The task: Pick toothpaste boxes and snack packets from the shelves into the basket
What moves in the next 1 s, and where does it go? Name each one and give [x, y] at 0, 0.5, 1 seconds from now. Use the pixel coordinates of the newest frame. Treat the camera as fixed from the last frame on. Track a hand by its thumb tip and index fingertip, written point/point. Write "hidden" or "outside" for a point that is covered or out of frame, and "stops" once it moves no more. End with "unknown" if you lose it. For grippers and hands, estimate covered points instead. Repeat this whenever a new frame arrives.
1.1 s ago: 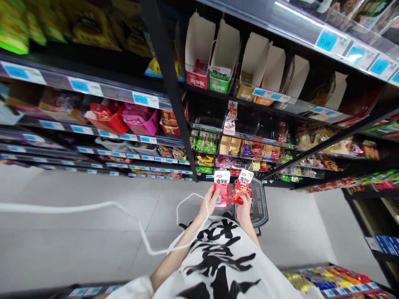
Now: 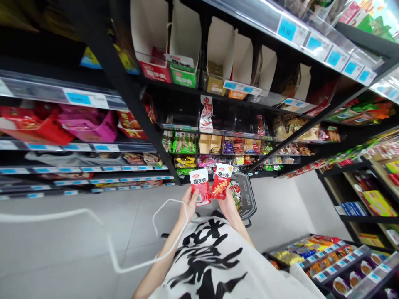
red and white snack packet: [221, 181] [216, 188] [222, 186]
right hand: [228, 185]/[216, 183] [215, 194]/[220, 184] [223, 188]/[221, 187]

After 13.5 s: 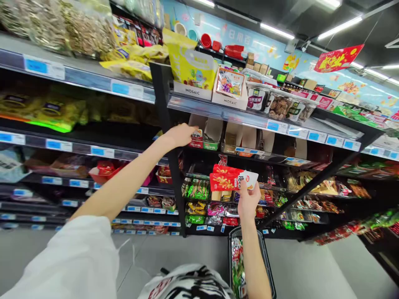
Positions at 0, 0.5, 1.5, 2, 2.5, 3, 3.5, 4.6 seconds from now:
red and white snack packet: [233, 179] [202, 123] [194, 131] [191, 135] stops
left hand: [189, 136]/[196, 129] [190, 137]/[197, 135] [190, 135]/[196, 125] [263, 229]/[266, 227] outside outside outside/[188, 298] outside
right hand: [244, 180]/[246, 178] [207, 125]/[208, 122] [200, 139]/[200, 126] unknown

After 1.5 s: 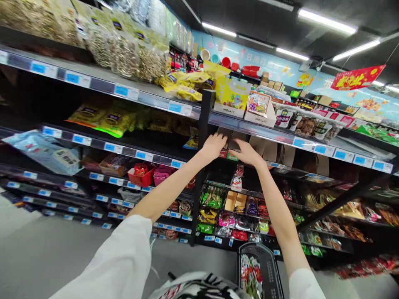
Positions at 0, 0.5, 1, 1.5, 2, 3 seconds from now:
left hand: [220, 147]/[226, 138] [288, 246]/[290, 244] outside outside outside outside

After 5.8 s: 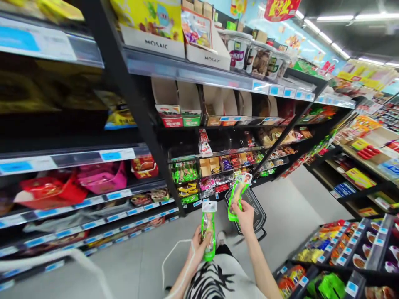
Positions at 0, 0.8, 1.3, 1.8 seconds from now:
green snack packet: [208, 230] [183, 234] [190, 221] [202, 209]
left hand: [211, 232]/[207, 224] [189, 237]/[185, 230] [196, 228]/[191, 218] [204, 230]/[197, 214]

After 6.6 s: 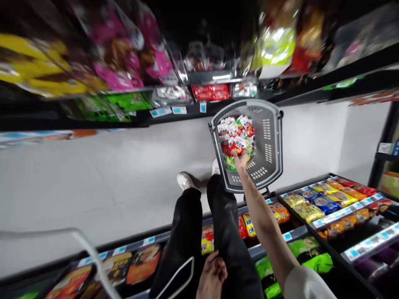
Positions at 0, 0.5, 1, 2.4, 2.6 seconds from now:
right hand: [233, 149]/[235, 147] outside unknown

